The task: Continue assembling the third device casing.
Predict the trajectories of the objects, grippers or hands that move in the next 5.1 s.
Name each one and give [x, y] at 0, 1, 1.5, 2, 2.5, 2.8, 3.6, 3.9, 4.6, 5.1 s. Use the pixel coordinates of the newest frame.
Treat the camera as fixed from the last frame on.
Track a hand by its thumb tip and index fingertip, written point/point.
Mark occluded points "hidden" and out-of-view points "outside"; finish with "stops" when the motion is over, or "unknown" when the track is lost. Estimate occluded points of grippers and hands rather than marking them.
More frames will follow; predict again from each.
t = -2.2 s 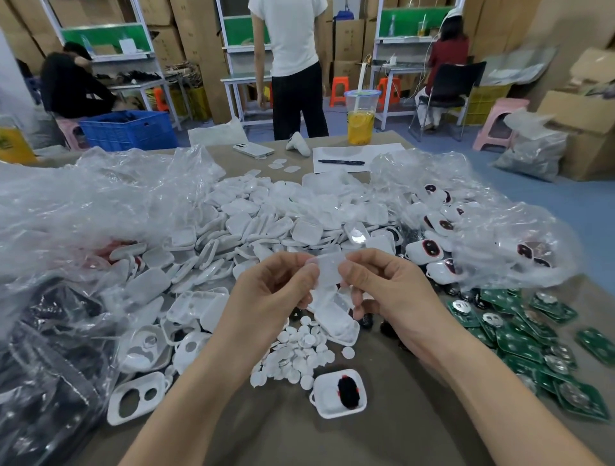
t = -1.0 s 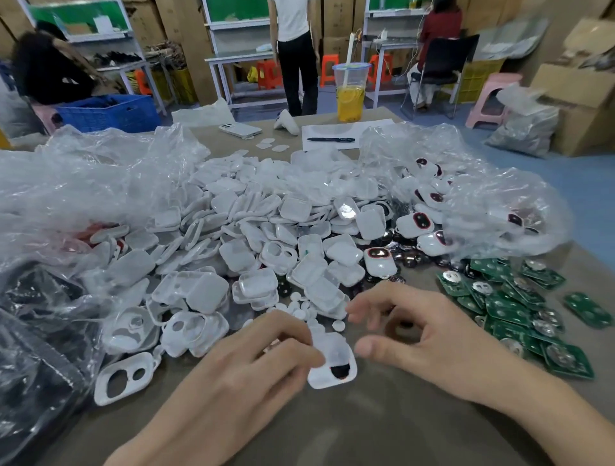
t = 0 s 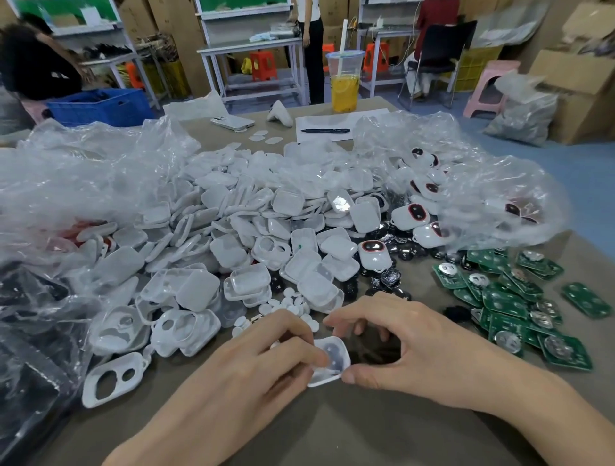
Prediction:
white casing with red-black window: [375, 255] [375, 255] [375, 255] [375, 255] [364, 248] [369, 256] [378, 278] [378, 278] [391, 252] [386, 237]
left hand: [313, 360]/[322, 365] [300, 355]/[301, 364] [320, 371]/[316, 379] [292, 336]/[297, 329] [289, 293]/[286, 287] [283, 283]/[282, 282] [280, 280]/[274, 290] [278, 286]/[273, 290] stops
right hand: [341, 378]/[323, 320] [338, 381]/[346, 368] [337, 383]/[348, 369] [341, 370]/[341, 351] [340, 242]/[332, 223] [342, 256]/[336, 241] [392, 224]/[378, 216] [380, 239]/[364, 234] [397, 209]/[418, 258] [406, 213]/[394, 210]

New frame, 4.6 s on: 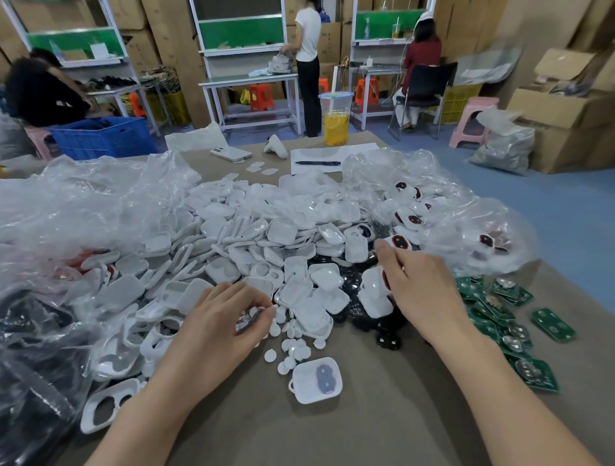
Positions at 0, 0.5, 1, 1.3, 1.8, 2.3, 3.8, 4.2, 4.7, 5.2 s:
green circuit board: hidden hidden hidden hidden [416, 314] [395, 279] [275, 286] [275, 286] [275, 283] [278, 280]
white casing with red-black window: [377, 281] [373, 266] stops
left hand: [272, 315]/[269, 319] [272, 317]/[267, 321] [273, 322]/[270, 324] [272, 321]/[268, 326] [269, 312]/[266, 324] [258, 297]/[260, 302] [256, 286]/[265, 289] [254, 284]/[266, 290] [253, 285]/[254, 282] [266, 298]/[255, 263]
right hand: [381, 241]/[402, 286] [390, 244]/[380, 241] [397, 287]/[391, 277] [385, 317]/[385, 306] [429, 320]/[419, 287] [405, 273]/[387, 255] [294, 271]/[268, 268] [291, 276]/[266, 267] [294, 280]/[278, 265] [296, 279]/[283, 254]

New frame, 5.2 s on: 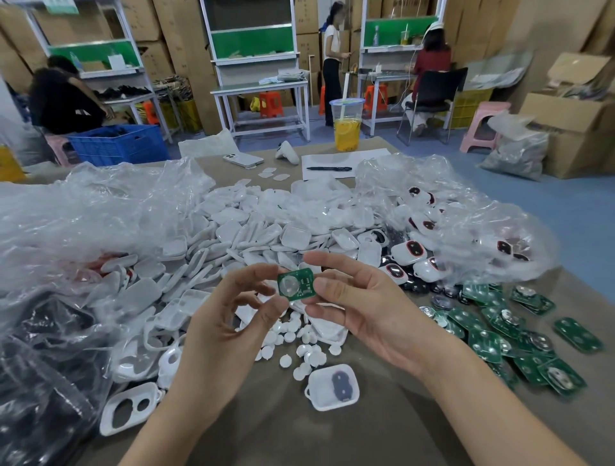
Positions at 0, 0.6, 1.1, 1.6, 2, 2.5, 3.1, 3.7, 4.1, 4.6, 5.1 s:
green circuit board: [296, 284] [295, 286] [296, 291] [297, 290] [302, 306] [329, 382] [337, 383] stops
left hand: [284, 303]/[273, 268] [285, 300]/[282, 274] [273, 303]/[280, 300] [283, 304]/[285, 284] [297, 330]/[299, 312] [329, 400]/[329, 385] [335, 402]/[336, 386] [335, 401]/[337, 387] [335, 398]/[339, 387] [307, 370]/[321, 367] [303, 395]/[332, 399]
right hand: [314, 284]/[300, 258] [306, 287]/[297, 265] [307, 301]/[305, 295] [304, 291]/[299, 286] [318, 293]/[308, 288] [355, 417]/[332, 339] [350, 409]/[327, 343] [349, 412]/[339, 368] [348, 410]/[345, 384] [349, 410]/[347, 387] [349, 409]/[339, 390]

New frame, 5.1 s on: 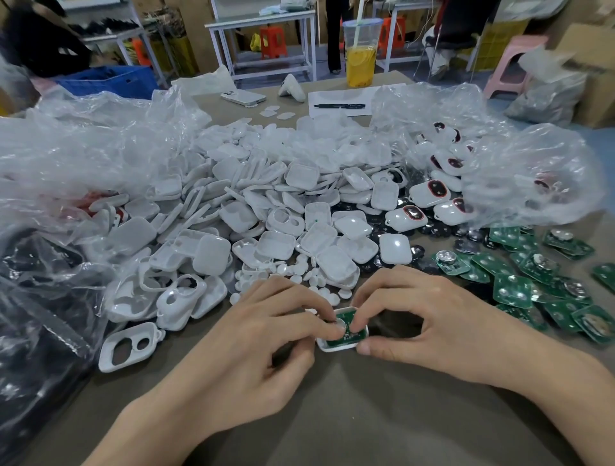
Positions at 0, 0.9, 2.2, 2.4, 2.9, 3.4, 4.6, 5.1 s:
white back cover: hidden hidden [361, 219] [361, 218] [357, 212] [361, 193] [307, 226] [301, 214]
left hand: [309, 336]/[340, 341] [249, 268]/[264, 259] [267, 230]/[268, 215] [265, 227]/[266, 223] [269, 232]/[266, 227] [257, 226]/[264, 214] [300, 230]/[292, 227] [300, 234]/[293, 235]
right hand: [359, 352]/[347, 332] [359, 355]/[347, 311] [344, 206]/[341, 212] [344, 205]/[342, 212] [344, 195]/[335, 197] [355, 202]/[340, 164] [316, 213]/[310, 198] [313, 227]/[308, 217]

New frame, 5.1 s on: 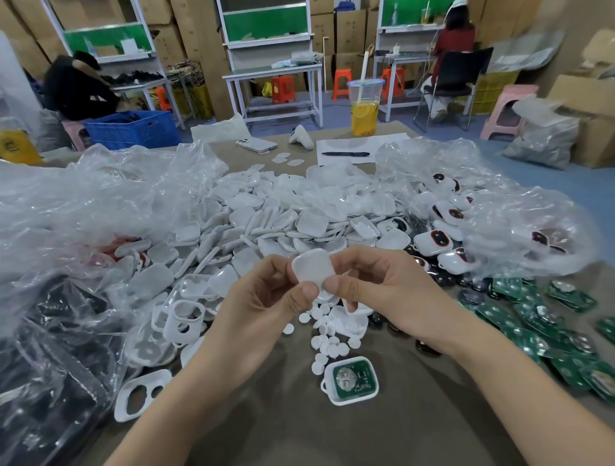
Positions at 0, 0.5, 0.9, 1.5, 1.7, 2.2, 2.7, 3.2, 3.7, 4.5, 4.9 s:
green circuit board: [353, 380] [353, 380] [353, 380] [353, 380] [353, 380] [355, 383] [366, 381] hidden hidden hidden hidden
white back cover: [313, 269] [322, 294] [330, 316] [318, 348] [301, 325] [300, 327] [343, 372] [348, 378] stops
left hand: [312, 289]/[306, 286] [331, 314]/[332, 289] [325, 335]/[341, 320] [327, 372]/[321, 355] [311, 347]/[308, 334] [311, 350]/[306, 334] [346, 399]/[343, 386] [349, 407]/[361, 392] [350, 401]/[361, 397] [364, 407]/[371, 404] [364, 406]/[368, 399]
right hand: [325, 283]/[320, 272] [333, 292]/[313, 292] [339, 300]/[321, 312] [375, 406]/[354, 314] [368, 407]/[340, 327] [373, 400]/[340, 329] [362, 406]/[337, 323] [360, 403]/[334, 327] [358, 404]/[334, 335] [354, 398]/[332, 352] [351, 391]/[345, 369]

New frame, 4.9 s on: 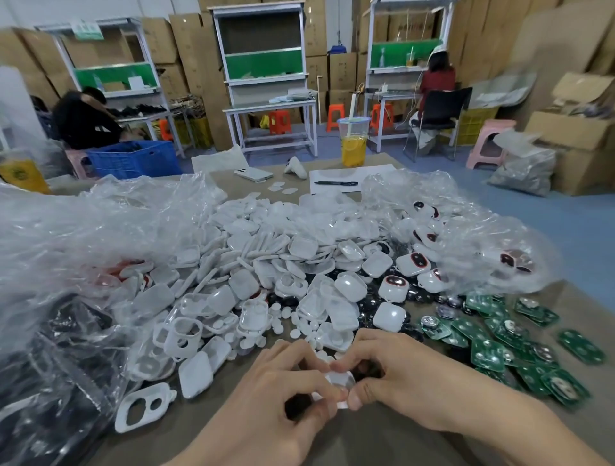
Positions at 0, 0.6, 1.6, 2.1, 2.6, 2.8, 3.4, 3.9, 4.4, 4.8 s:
white casing shell with loop: [335, 389] [333, 389] [306, 277] [307, 274] [307, 272] [305, 269] [307, 279] [304, 282] [293, 275] [304, 270]
white back cover: [335, 385] [333, 385] [306, 275] [308, 271] [307, 269] [305, 267] [307, 278] [304, 283] [293, 275] [304, 268]
left hand: [346, 409]/[351, 404] [341, 417]/[354, 393] [301, 283]/[296, 270] [303, 273]/[310, 262] [305, 272]/[310, 261] [303, 271]/[308, 259] [311, 274]/[316, 265] [305, 287]/[303, 259] [283, 276]/[298, 264] [301, 271]/[313, 260]
right hand: [337, 400]/[331, 379] [341, 390]/[335, 376] [313, 276]/[311, 261] [313, 276]/[312, 264] [315, 274]/[312, 264] [311, 268]/[314, 258] [318, 269]/[317, 267] [312, 274]/[314, 269] [299, 283]/[295, 265] [319, 267]/[317, 266]

